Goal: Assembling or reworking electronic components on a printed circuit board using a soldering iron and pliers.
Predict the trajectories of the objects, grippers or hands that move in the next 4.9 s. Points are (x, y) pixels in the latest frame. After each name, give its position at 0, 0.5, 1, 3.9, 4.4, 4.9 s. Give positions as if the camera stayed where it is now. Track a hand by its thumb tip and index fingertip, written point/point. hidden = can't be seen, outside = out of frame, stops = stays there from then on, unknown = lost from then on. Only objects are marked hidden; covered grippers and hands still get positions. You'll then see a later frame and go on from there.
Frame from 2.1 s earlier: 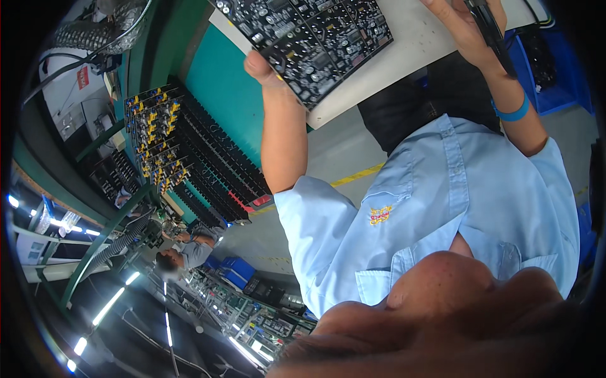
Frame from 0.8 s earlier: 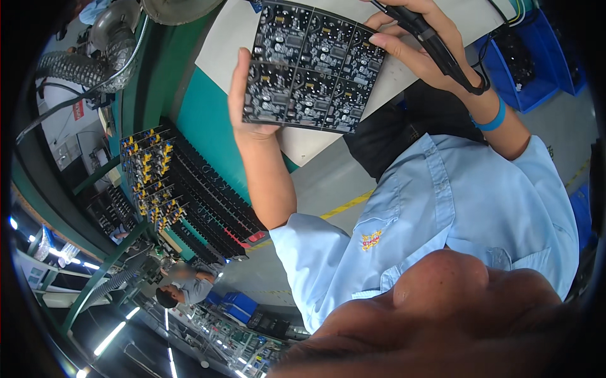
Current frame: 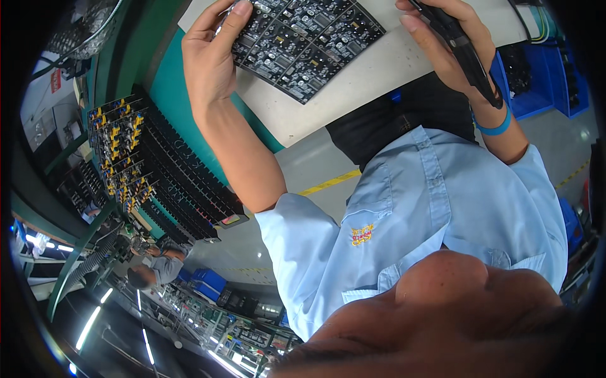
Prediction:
black printed circuit board panel: (303, 38) (288, 38) (288, 33) hidden hidden (290, 34)
black soldering iron with solder feed tube: (456, 43) (454, 40) (459, 51) (440, 82) (439, 85) (504, 14)
left hand: (248, 6)/outside (216, 14)/(220, 5) (218, 7)/(220, 4) unknown
right hand: (410, 21)/outside (413, 23)/outside (438, 62)/(434, 27) (431, 93)/(417, 73) (434, 94)/(417, 75) outside

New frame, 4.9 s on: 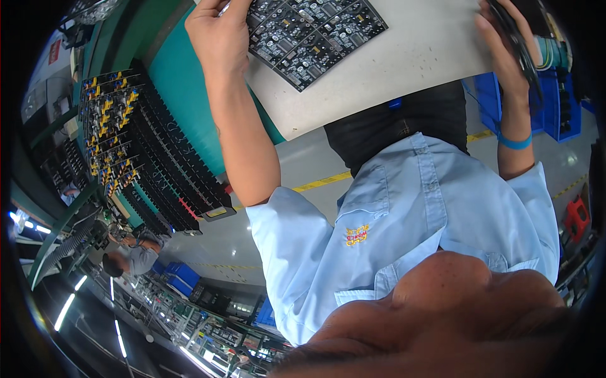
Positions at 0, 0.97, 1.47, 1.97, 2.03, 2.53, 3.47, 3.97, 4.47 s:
black soldering iron with solder feed tube: (513, 40) (476, 70) (449, 92) (448, 92) (449, 92) (517, 42) (446, 89) (457, 84) (445, 87)

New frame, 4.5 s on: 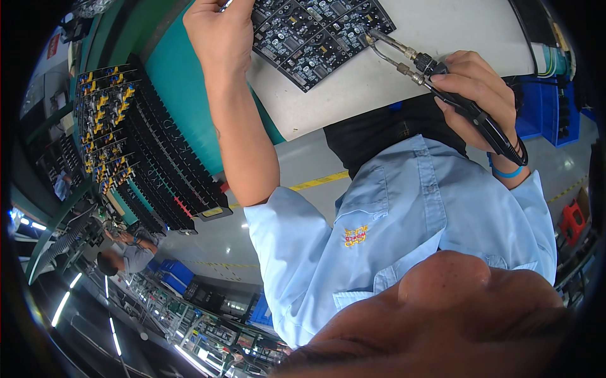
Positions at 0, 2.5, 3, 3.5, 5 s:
black soldering iron with solder feed tube: (450, 92) (523, 50) (453, 87) (453, 86) (475, 39)
right hand: (444, 98)/(433, 80) (493, 34)/(504, 12) (441, 94)/(435, 71) (444, 95)/(435, 70) (465, 52)/(469, 19)

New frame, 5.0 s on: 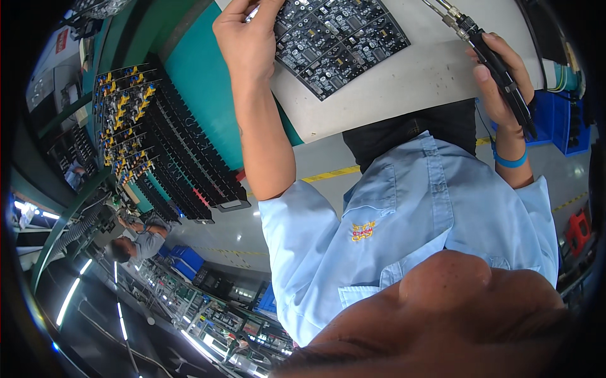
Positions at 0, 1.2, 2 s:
black printed circuit board panel: (329, 36) (338, 37) (385, 68)
black soldering iron with solder feed tube: (485, 55) (489, 49) (480, 75)
left hand: outside (286, 1)/outside (356, 88)/(338, 87)
right hand: (474, 66)/(481, 35) (478, 60)/(485, 28) (438, 88)/(451, 45)

